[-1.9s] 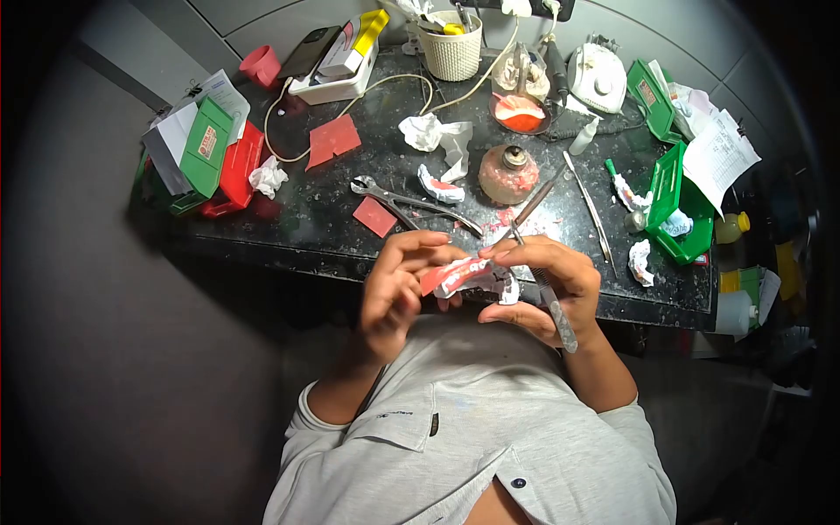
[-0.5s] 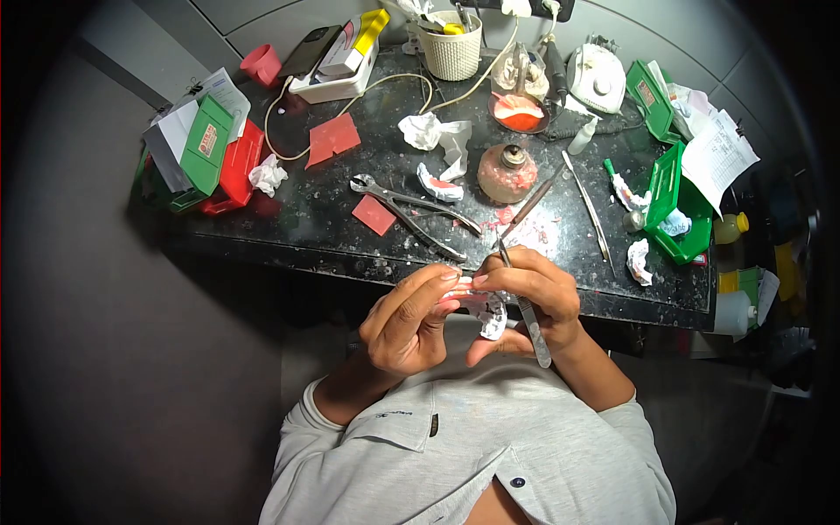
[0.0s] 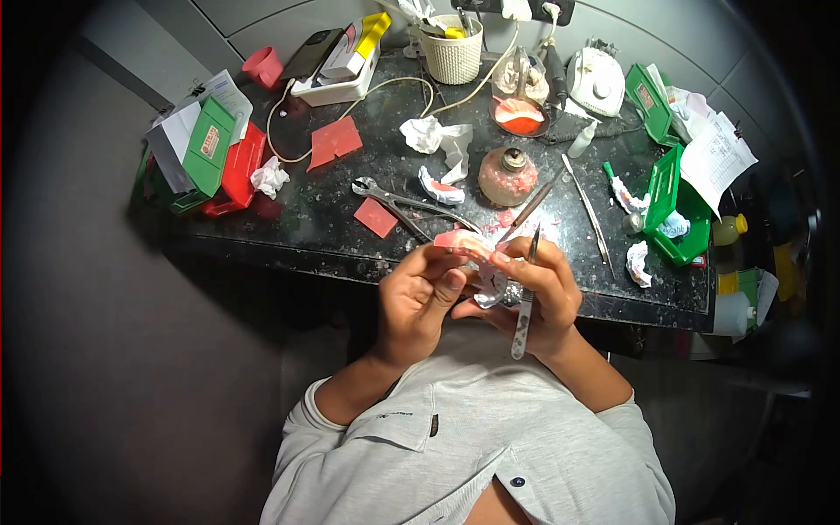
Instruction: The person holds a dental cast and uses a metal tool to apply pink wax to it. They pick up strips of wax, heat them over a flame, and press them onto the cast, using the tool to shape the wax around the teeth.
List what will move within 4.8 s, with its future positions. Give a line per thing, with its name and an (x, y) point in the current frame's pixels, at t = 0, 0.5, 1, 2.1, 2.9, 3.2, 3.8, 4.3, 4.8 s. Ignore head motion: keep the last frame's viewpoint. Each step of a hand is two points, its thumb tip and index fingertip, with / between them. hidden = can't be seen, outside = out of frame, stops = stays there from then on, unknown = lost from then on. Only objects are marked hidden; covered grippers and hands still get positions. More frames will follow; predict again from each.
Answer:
white dental cast with pink wax: (478, 262) (443, 261) (438, 281) (438, 281) (449, 280) (454, 279) (455, 276) (452, 270) (458, 274)
flat-handled metal scalpel: (528, 295) (528, 301) (530, 309) (526, 308) (523, 323) (518, 329) (514, 329) (513, 325) (532, 279)
left hand: (457, 270)/(456, 234) (434, 246)/(446, 220) (459, 277)/(458, 243) (457, 277)/(462, 249) (451, 268)/(463, 246) (448, 269)/(458, 251) (440, 261)/(448, 238) (438, 261)/(439, 233) (459, 257)/(452, 217)
right hand: (466, 305)/(494, 254) (488, 283)/(480, 238) (479, 301)/(478, 274) (482, 295)/(476, 278) (486, 289)/(476, 275) (481, 301)/(476, 272) (479, 288)/(473, 272) (480, 285)/(475, 266) (494, 256)/(491, 234)

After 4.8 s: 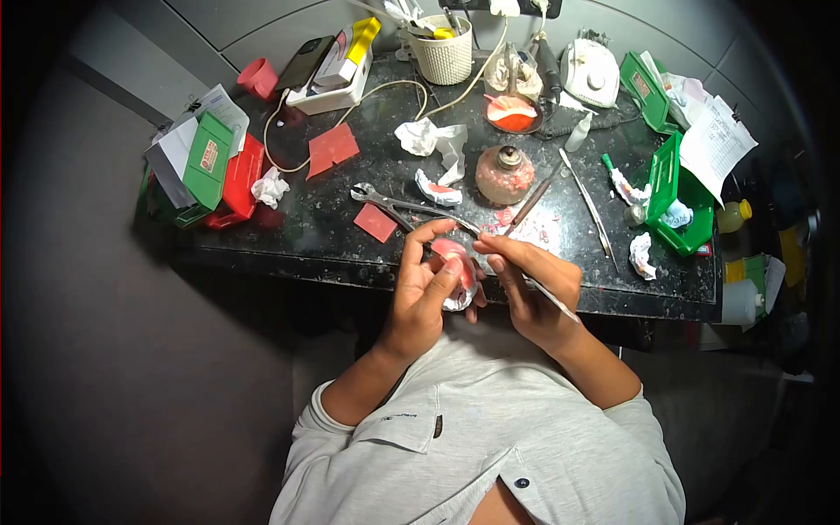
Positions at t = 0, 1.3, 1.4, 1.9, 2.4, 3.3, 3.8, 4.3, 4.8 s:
white dental cast with pink wax: (457, 276) (455, 246) (466, 251) (473, 254) (457, 274) (454, 278) stops
flat-handled metal scalpel: (530, 278) (517, 286) (525, 284) (532, 286) (539, 294) (525, 315) (524, 311) (530, 310) (538, 302)
left hand: (457, 259)/(449, 219) (447, 249)/(439, 217) (455, 253)/(433, 204) (461, 258)/(476, 225) (441, 267)/(462, 243) (441, 283)/(470, 255) (444, 282)/(472, 257) (440, 277)/(469, 261) (431, 279)/(466, 265)
right hand: (492, 256)/(487, 235) (484, 270)/(492, 243) (494, 262)/(499, 240) (498, 266)/(511, 251) (497, 281)/(490, 253) (479, 308)/(472, 287) (479, 301)/(476, 281) (484, 299)/(482, 279) (490, 293)/(486, 278)

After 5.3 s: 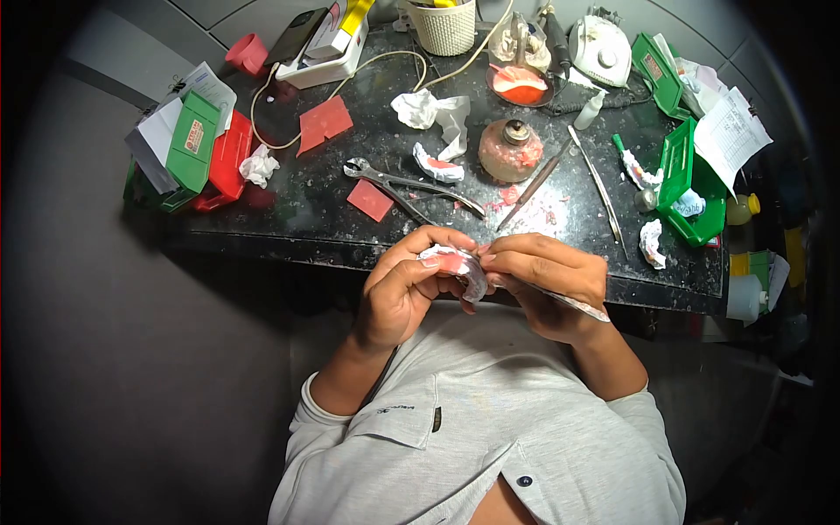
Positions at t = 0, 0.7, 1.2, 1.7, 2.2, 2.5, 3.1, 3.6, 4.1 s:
white dental cast with pink wax: (455, 265) (449, 265) (448, 266) (449, 266) (451, 263) (452, 262) (450, 260) (456, 258) (455, 246)
flat-handled metal scalpel: (543, 290) (541, 292) (537, 293) (540, 290) (537, 286) (541, 281) (533, 282) (551, 263) (548, 279)
left hand: (427, 256)/(469, 240) (450, 265)/(466, 247) (454, 264)/(466, 246) (448, 263)/(463, 246) (437, 255)/(461, 243) (438, 251)/(462, 242) (446, 254)/(465, 244) (447, 247)/(469, 238) (433, 242)/(462, 212)
right hand: (491, 275)/(489, 258) (489, 282)/(488, 267) (487, 280)/(486, 265) (493, 279)/(490, 263) (489, 272)/(488, 260) (489, 266)/(489, 258) (487, 273)/(485, 257) (503, 242)/(503, 231) (498, 252)/(499, 235)

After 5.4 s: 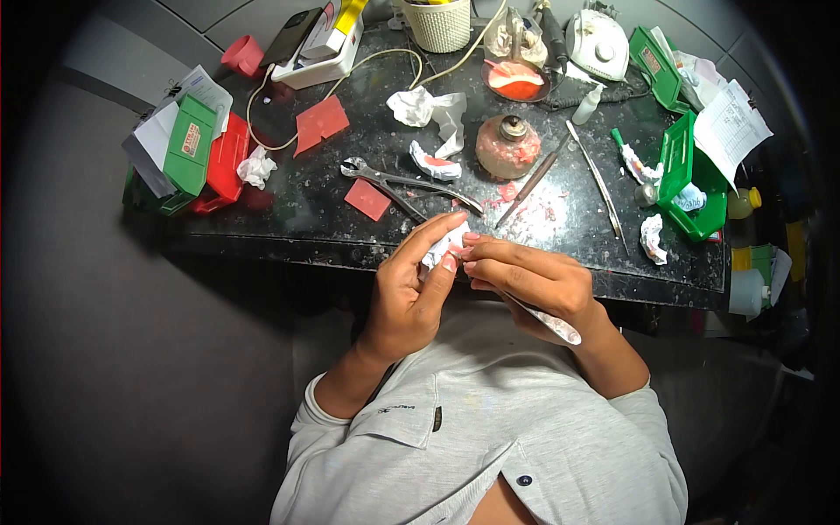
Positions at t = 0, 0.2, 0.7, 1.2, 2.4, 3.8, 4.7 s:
flat-handled metal scalpel: (522, 304) (522, 305) (525, 301) (525, 300) (552, 268) (598, 230) (572, 235)
left hand: (445, 253)/(452, 213) (447, 253)/(454, 212) (446, 248)/(454, 209) (442, 239)/(456, 201) (448, 237)/(463, 202) (403, 215)/(448, 200) (406, 217)/(464, 219)
right hand: (481, 285)/(474, 261) (485, 277)/(476, 262) (486, 270)/(480, 260) (481, 262)/(476, 250) (504, 235)/(502, 217) (574, 210)/(579, 193) (579, 219)/(573, 196)

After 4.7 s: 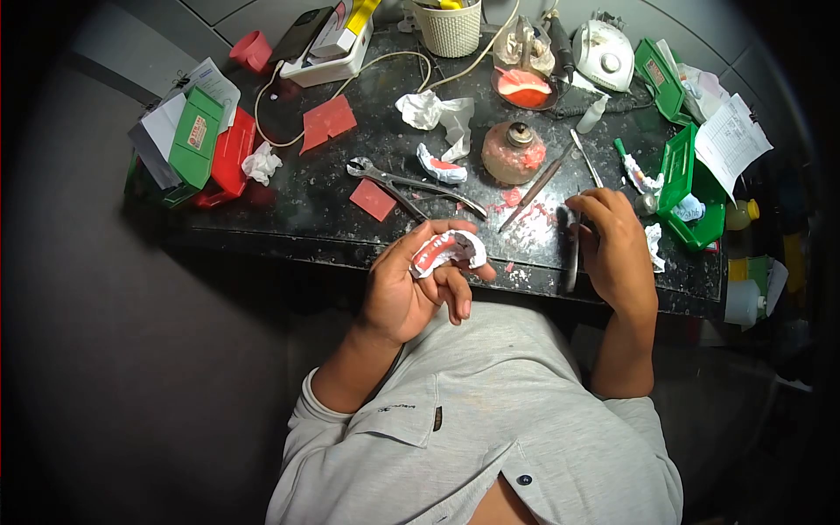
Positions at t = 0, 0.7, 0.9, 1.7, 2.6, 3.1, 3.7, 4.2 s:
white dental cast with pink wax: (448, 249) (465, 272) (459, 243) (430, 230) (444, 246) (438, 246) (441, 255) (440, 256)
flat-handled metal scalpel: (574, 241) (573, 226) (573, 226) hidden (594, 260) (540, 291) (537, 306) (533, 310)
left hand: (412, 218)/(469, 222) (431, 231)/(488, 245) (430, 227)/(471, 204) (434, 247)/(431, 182) (466, 264)/(420, 215) (453, 256)/(424, 217) (459, 263)/(422, 244) (457, 260)/(417, 240)
right hand: (581, 226)/(576, 203) (485, 324)/(477, 259) (541, 242)/(557, 208) (602, 210)/(584, 189) (558, 224)/(535, 217) (502, 270)/(497, 241) (490, 276)/(486, 256) (494, 274)/(486, 260)

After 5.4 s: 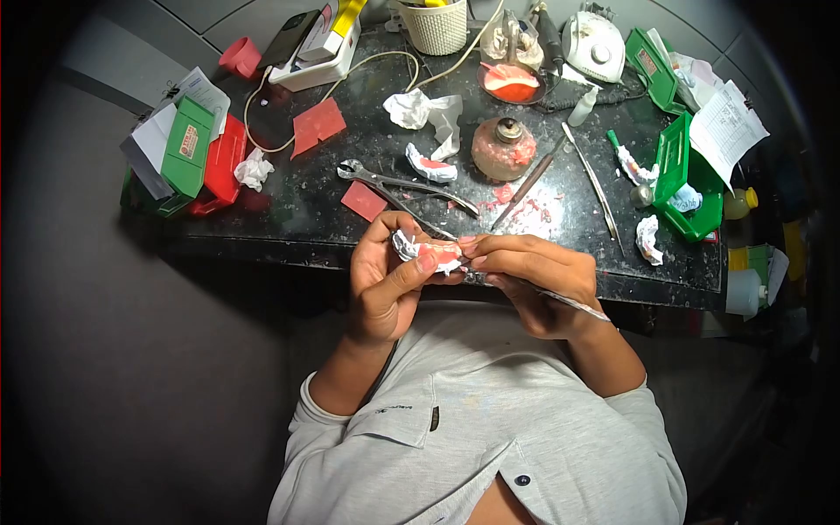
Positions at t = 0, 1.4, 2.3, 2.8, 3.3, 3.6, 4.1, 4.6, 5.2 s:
flat-handled metal scalpel: (539, 290) (526, 279) (521, 300) (521, 310) (518, 314) (521, 309) (516, 319) (521, 317) (520, 310)
left hand: (423, 250)/(415, 221) (448, 261)/(428, 224) (445, 253)/(409, 238) (444, 254)/(407, 247) (442, 254)/(406, 242) (441, 251)/(408, 240) (445, 256)/(408, 238) (441, 258)/(404, 237) (438, 253)/(403, 239)
right hand: (489, 271)/(482, 257) (483, 261)/(475, 243) (480, 266)/(478, 241) (474, 273)/(472, 256) (476, 272)/(472, 256) (475, 274)/(474, 253) (471, 282)/(468, 260) (471, 279)/(465, 257) (473, 270)/(469, 248)

